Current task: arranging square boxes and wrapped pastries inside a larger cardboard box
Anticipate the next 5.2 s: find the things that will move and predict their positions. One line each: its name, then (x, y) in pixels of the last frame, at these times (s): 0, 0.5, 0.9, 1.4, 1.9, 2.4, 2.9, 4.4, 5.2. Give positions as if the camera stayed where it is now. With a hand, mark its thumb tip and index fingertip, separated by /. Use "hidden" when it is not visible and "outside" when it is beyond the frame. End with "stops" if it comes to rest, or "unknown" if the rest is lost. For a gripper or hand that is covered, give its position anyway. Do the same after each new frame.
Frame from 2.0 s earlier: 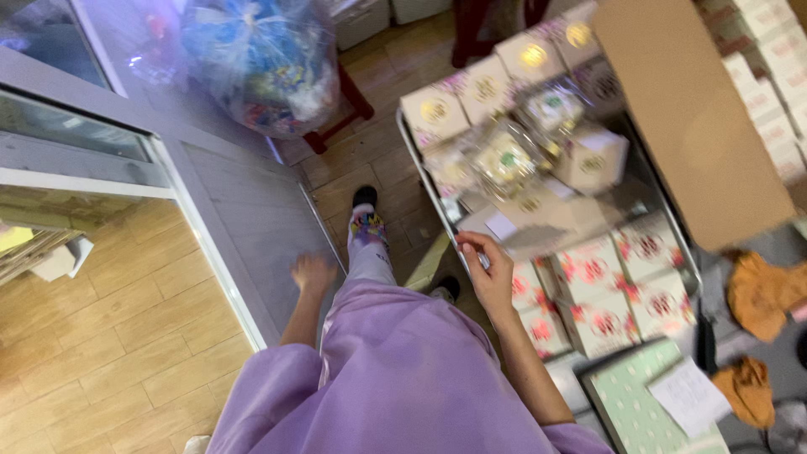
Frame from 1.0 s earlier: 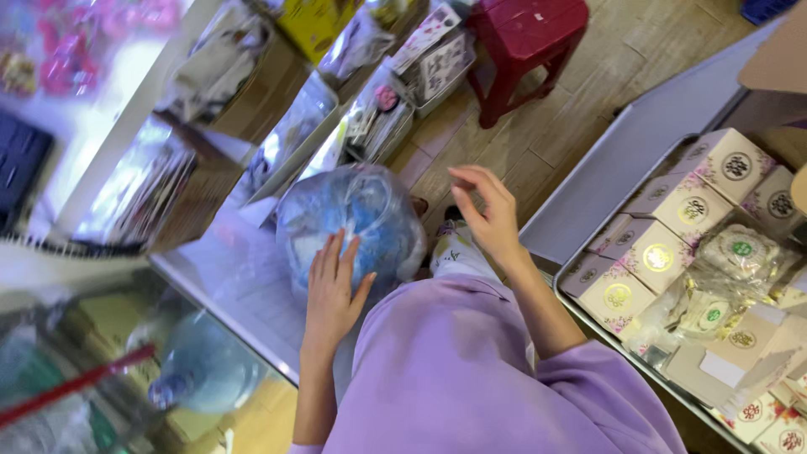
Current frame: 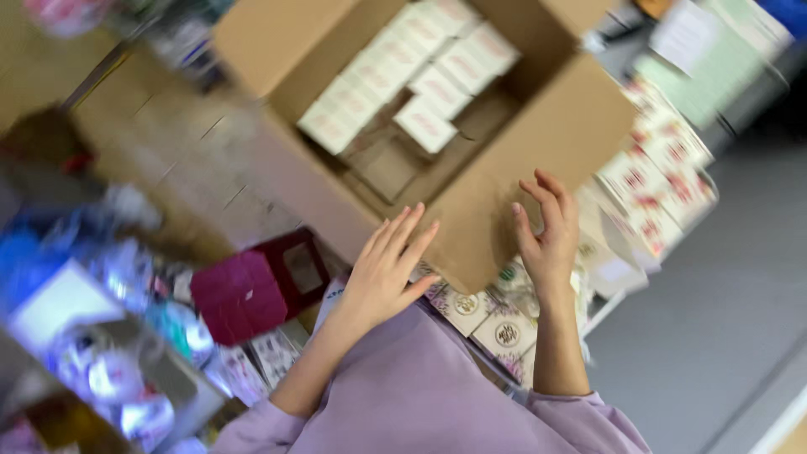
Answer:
large open cardboard box: (422, 113) (417, 45) (408, 43) (425, 45) (436, 32) (441, 31) (417, 9) (413, 41) (413, 41)
white floral square box: (638, 131) (638, 131) (638, 131) (638, 131) (638, 131) (624, 128) (640, 72) (379, 73) (408, 104)
left hand: (435, 278)/(431, 221) (450, 193)/(490, 130) (446, 190)/(489, 132) (451, 181)/(498, 120) (463, 175)/(496, 114) (465, 173)/(502, 109) (397, 209)/(447, 145) (334, 73)/(346, 14) (335, 82)/(347, 57)
right hand: (512, 208)/(521, 185) (478, 177)/(516, 159) (494, 146)/(522, 132) (511, 148)/(529, 133) (503, 145)/(515, 127) (584, 117)/(658, 119) (633, 76)/(683, 72) (378, 121)/(408, 75) (451, 68)/(470, 79)

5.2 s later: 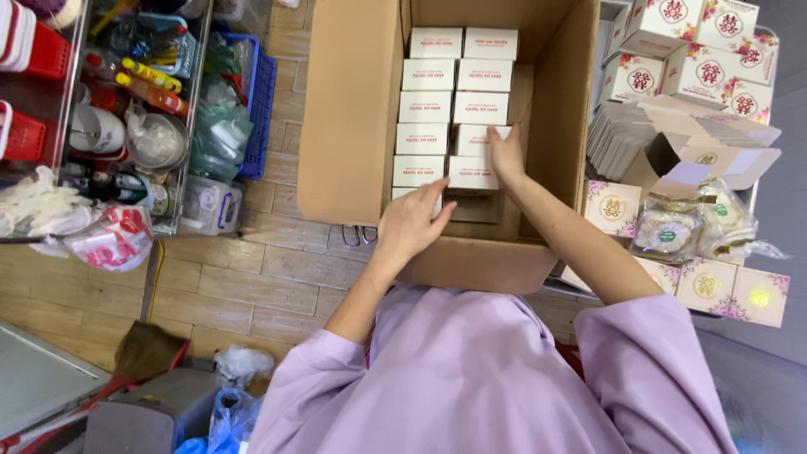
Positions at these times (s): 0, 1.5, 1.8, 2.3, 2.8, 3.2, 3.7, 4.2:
large open cardboard box: (467, 126) (462, 119) (483, 127) (466, 139) (484, 138) (478, 132) stops
white floral square box: (704, 73) (704, 73) (704, 73) (693, 73) (760, 29) (515, 167) (474, 191) (451, 207)
left hand: (452, 203)/(444, 177) (611, 244)/(607, 236) (658, 240)/(651, 240) (620, 269)/(617, 263) (575, 278)/(585, 254) (487, 177)/(482, 129) (451, 204)/(426, 144) (420, 200)/(407, 165)
right hand: (492, 122)/(502, 117) (624, 210)/(630, 189) (603, 218)/(618, 189) (680, 90)/(750, 61) (752, 59)/outside (525, 221)/(555, 112) (474, 207)/(488, 150) (447, 225)/(448, 186)

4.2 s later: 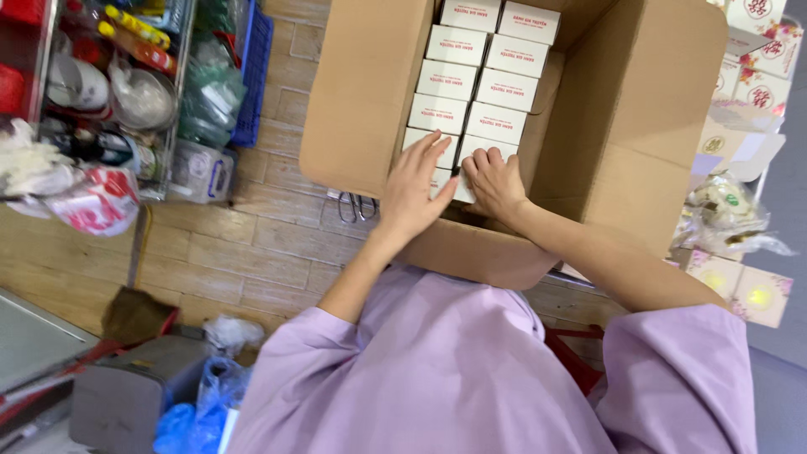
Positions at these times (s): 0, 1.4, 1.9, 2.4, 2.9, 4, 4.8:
large open cardboard box: (511, 113) (509, 109) (525, 102) stops
white floral square box: (472, 187) (489, 194) stops
white floral square box: (755, 13) (755, 13) (755, 13) (755, 13) outside (581, 52) (579, 46)
left hand: (453, 177)/(443, 138) (395, 127)/(379, 63) (484, 167)/(493, 102) (501, 214)/(535, 139) (526, 210)/(536, 138) (564, 85)/(597, 23) (589, 107)/(595, 46)
right hand: (469, 205)/(475, 163) (550, 27)/(538, 37) (593, 52)/(618, 11) (746, 27)/outside (775, 3)/outside (716, 169)/(742, 122) outside

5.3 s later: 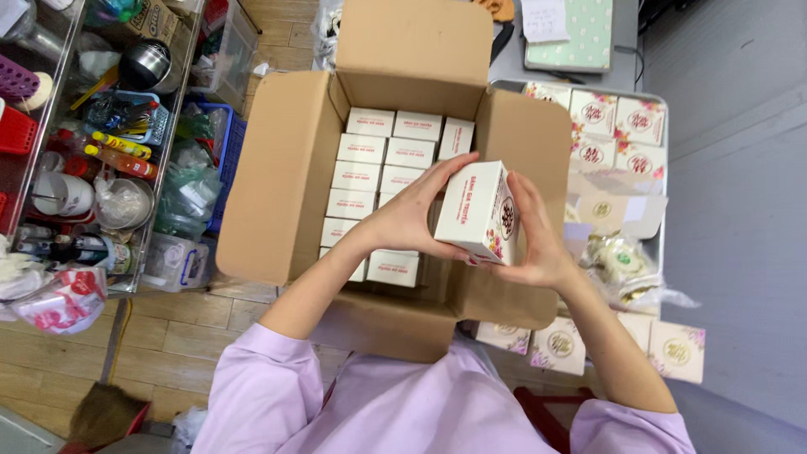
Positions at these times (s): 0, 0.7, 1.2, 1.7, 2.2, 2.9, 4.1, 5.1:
large open cardboard box: (393, 195) (393, 195) (393, 195) (421, 182) (407, 182) (394, 182) (393, 194) (402, 186)
white floral square box: (478, 211) (453, 191) (455, 179) stops
white floral square box: (639, 121) (639, 121) (639, 121) (640, 111) (664, 100) (449, 209) (454, 234) (448, 223)
white floral square box: (593, 112) (593, 112) (593, 112) (593, 112) (593, 112) (593, 112) hidden (564, 102)
left hand: (461, 256)/(471, 152) (446, 209)/(449, 162) (453, 192)/(457, 135) (555, 223)/(553, 179) (554, 230)/(553, 192) (441, 205)/(442, 198) (453, 234)/(467, 209) (522, 252)/(511, 207)
right hand: (486, 263)/(514, 170) (528, 294)/(541, 253) (661, 151)/(681, 148) (620, 127)/(674, 116) (678, 108)/(719, 94) (438, 232)/(464, 187) (454, 323)/(477, 274) (564, 94)/(582, 107)

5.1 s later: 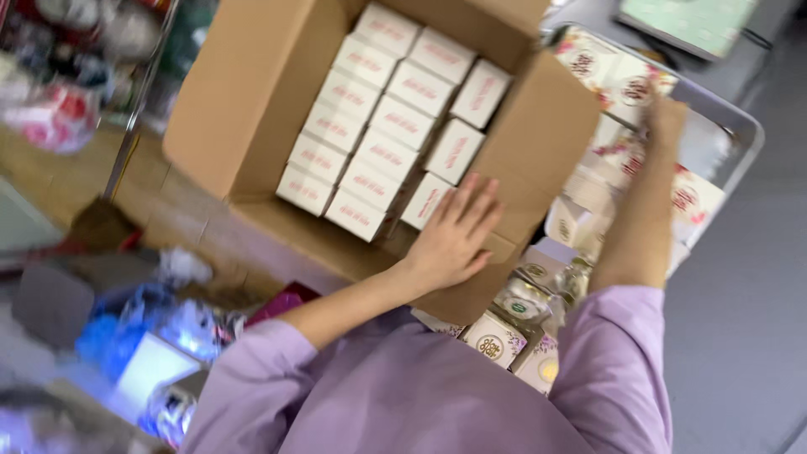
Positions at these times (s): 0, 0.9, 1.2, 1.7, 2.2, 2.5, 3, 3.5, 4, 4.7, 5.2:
large open cardboard box: (385, 132) (394, 131) (386, 140) (335, 152) (336, 144) (339, 147) (339, 150) (339, 150) (342, 145) (341, 150) (338, 142)
white floral square box: (637, 88) (644, 86) (579, 123) (389, 232) (373, 233) (387, 243) (383, 243) (377, 243) (371, 244) (388, 245) (369, 229)
left hand: (488, 255)/(496, 202) (492, 256)/(501, 211) (493, 251)/(499, 205) (368, 259)/(407, 179) (381, 228)/(425, 187) (402, 251)/(439, 203) (392, 250)/(440, 197) (372, 254)/(430, 201) (362, 255)/(419, 213) (389, 259)/(429, 214) (382, 251)/(428, 203)
right hand: (639, 78)/(653, 103) (661, 65)/(683, 72) unknown

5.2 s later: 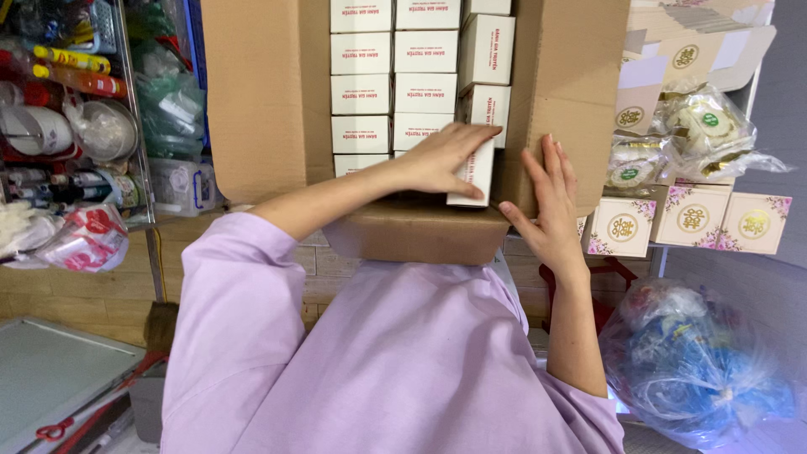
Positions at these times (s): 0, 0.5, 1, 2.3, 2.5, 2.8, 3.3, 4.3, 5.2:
large open cardboard box: (414, 95) (413, 85) (412, 77) (405, 86) (406, 94) (401, 98) (404, 108) (404, 117) (408, 114)
white floral square box: (472, 172) (472, 177) (471, 169) (468, 181) (464, 184) (468, 178) (469, 185) (470, 189) (476, 185)
left hand: (478, 196)/(502, 124) (476, 204)/(498, 118) (471, 162)/(481, 100) (445, 208)/(487, 178) (435, 203)/(485, 181) (474, 197)/(480, 197) (419, 188)/(485, 158) (456, 197)/(490, 184) (458, 196)/(492, 159)
right hand: (504, 204)/(527, 152) (512, 202)/(534, 151) (508, 203)/(510, 165) (512, 203)/(518, 171) stops

